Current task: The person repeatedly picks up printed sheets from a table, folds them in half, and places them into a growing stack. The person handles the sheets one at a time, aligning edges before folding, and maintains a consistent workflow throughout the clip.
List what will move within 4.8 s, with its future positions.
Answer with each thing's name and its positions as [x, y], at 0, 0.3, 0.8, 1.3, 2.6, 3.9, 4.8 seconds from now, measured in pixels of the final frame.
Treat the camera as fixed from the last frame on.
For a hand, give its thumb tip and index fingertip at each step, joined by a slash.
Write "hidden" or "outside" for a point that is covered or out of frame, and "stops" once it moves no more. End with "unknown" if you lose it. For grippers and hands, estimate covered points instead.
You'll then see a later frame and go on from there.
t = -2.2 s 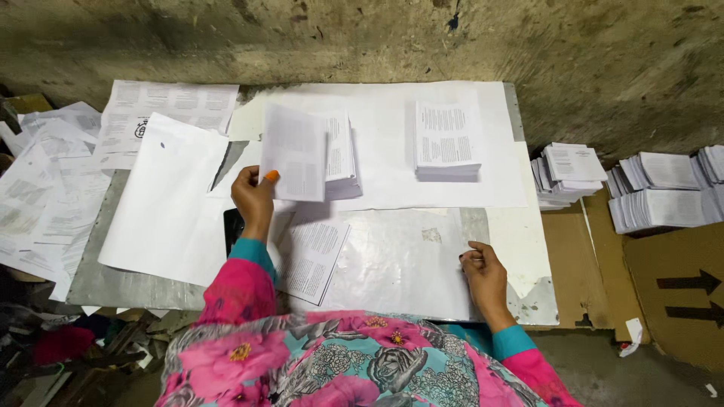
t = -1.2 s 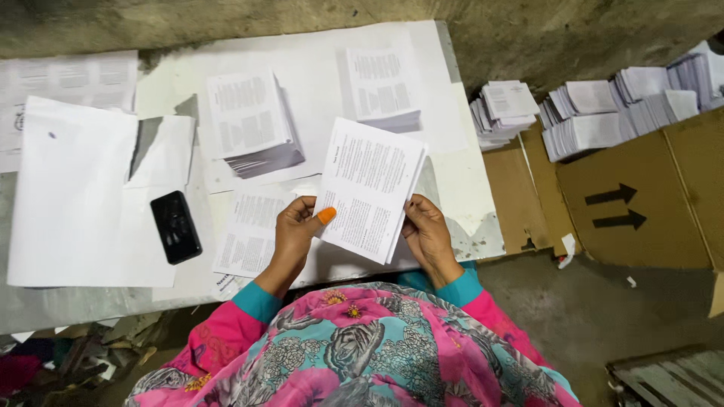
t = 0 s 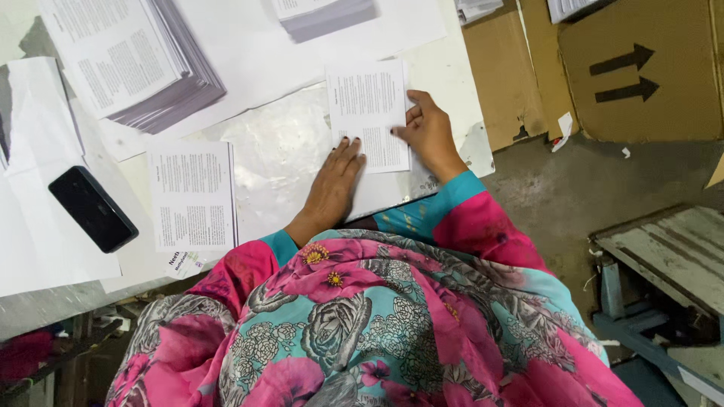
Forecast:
left hand: [357, 175]/[364, 157] [372, 180]/[388, 165] [370, 181]/[392, 167] [374, 182]/[393, 164] [394, 206]/[401, 166] [394, 206]/[402, 167] [370, 134]/[359, 135]
right hand: [399, 131]/[410, 94] [397, 135]/[406, 96] [397, 136]/[404, 99] [396, 135]/[404, 101] [411, 164]/[420, 144] [398, 146]/[406, 144] [375, 162]/[373, 156]

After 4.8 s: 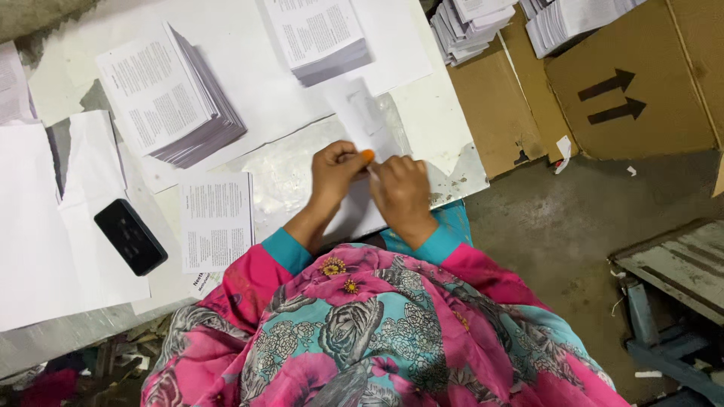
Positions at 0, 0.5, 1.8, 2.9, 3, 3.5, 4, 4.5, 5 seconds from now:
folded printed sheet: [362, 127] [355, 150] [348, 144] [352, 150] [351, 150] [351, 149] [346, 143] [347, 144] [319, 147]
left hand: [369, 154]/[360, 155] [333, 170]/[323, 130] [333, 170]/[342, 148] [336, 172]/[343, 150] [337, 173]/[343, 150] [337, 173]/[343, 149] [336, 173]/[342, 150] [335, 171]/[341, 148] [327, 160]/[320, 125]
right hand: [373, 174]/[370, 168] [365, 193]/[366, 168] [377, 123]/[363, 102] [415, 198]/[404, 188] [418, 199]/[405, 190] [403, 184]/[390, 166] [382, 138]/[372, 124] [374, 118]/[364, 104] [351, 210]/[340, 165]

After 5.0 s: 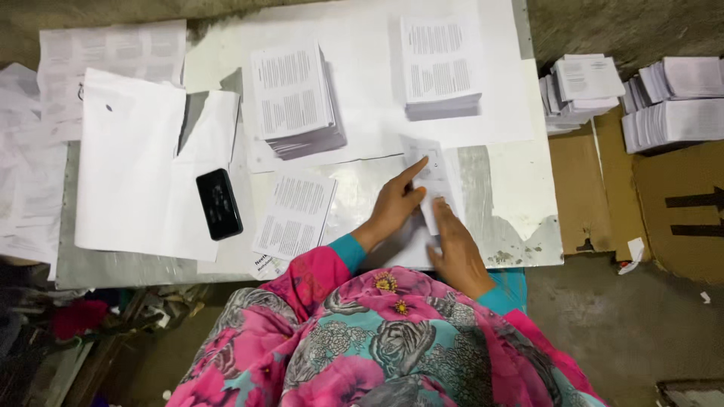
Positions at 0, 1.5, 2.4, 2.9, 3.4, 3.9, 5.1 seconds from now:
folded printed sheet: [429, 181] [436, 149] stops
folded printed sheet: hidden [370, 141] [437, 190] [442, 209] [451, 196] stops
left hand: [421, 193]/[425, 161] [314, 167]/[305, 164] [381, 210]/[374, 204] [435, 219]/[437, 203] [398, 194]/[394, 182] [450, 247]/[452, 220] [377, 222]/[370, 214]
right hand: [427, 245]/[432, 201] [422, 214]/[417, 199] [468, 209]/[466, 208] [436, 234]/[444, 214] [506, 220]/[513, 211] [499, 222]/[507, 211] [481, 236]/[494, 228]

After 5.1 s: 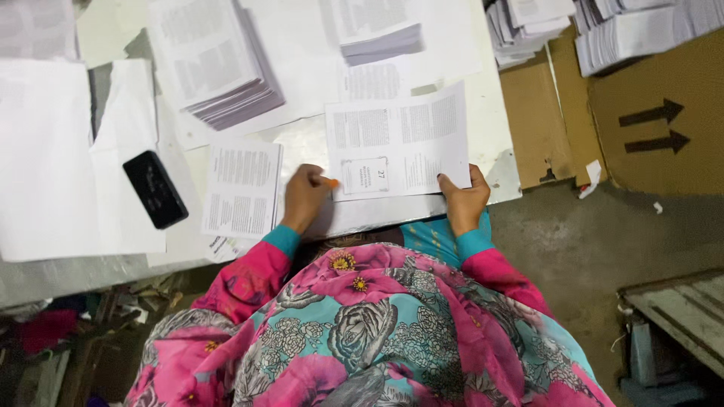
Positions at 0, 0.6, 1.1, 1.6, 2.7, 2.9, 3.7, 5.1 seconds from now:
folded printed sheet: [398, 145] [365, 150] [368, 145] [368, 144] [367, 146] [367, 145] [369, 146] [408, 142]
left hand: [330, 181]/[323, 174] [330, 168]/[337, 165] [340, 187]/[337, 168] [340, 186]/[337, 167] [344, 187]/[326, 149] [344, 185]/[327, 135] [344, 182]/[348, 153] [383, 179]/[392, 145]
right hand: [439, 178]/[451, 168] [383, 194]/[373, 187] [384, 195]/[378, 189] [386, 193]/[383, 190] [409, 188]/[406, 181] [421, 188]/[416, 181] [397, 178]/[410, 156] [430, 178]/[432, 154]

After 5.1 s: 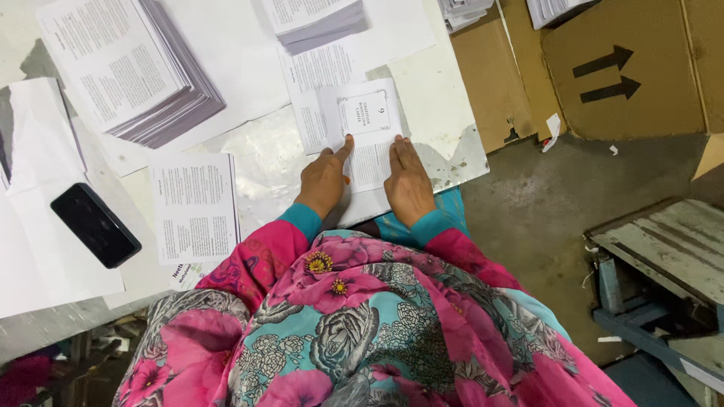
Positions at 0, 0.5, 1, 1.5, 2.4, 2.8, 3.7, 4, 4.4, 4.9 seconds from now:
left hand: [344, 178]/[349, 140] [343, 178]/[348, 139] [341, 176]/[347, 139] [341, 177]/[347, 140] [342, 176]/[346, 141] [342, 177]/[346, 141] [339, 176]/[347, 139] [337, 176]/[347, 138] [329, 178]/[347, 137] [336, 174]/[347, 141]
right hand: [392, 170]/[391, 145] [394, 145]/[389, 115] [395, 111]/[386, 87] [407, 136]/[395, 131] [418, 192]/[407, 186] [406, 196]/[396, 178] [400, 143]/[393, 122] [399, 124]/[390, 105] [406, 106]/[387, 86] [410, 132]/[395, 125]

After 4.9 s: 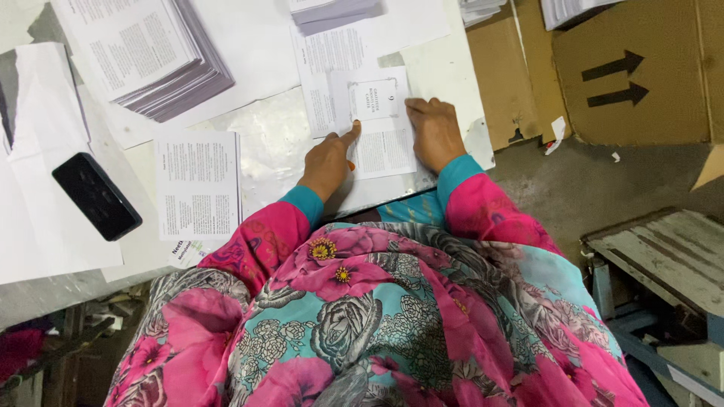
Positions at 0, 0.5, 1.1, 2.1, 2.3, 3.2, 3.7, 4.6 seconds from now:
folded printed sheet: [373, 123] [376, 125] [376, 127] [368, 128] [351, 95] [338, 84] [336, 91] outside
left hand: [344, 160]/[357, 128] [348, 163]/[357, 127] [349, 164]/[356, 128] [351, 142]/[346, 133] [332, 118]/[329, 110] [302, 101]/[296, 98] [308, 114]/[300, 111] outside
right hand: [421, 121]/[406, 114] [426, 169]/[413, 162] [431, 196]/[419, 177] [363, 197]/[364, 185] [378, 189]/[378, 176] [372, 163]/[371, 130] [381, 158]/[387, 127] [383, 158]/[386, 133]

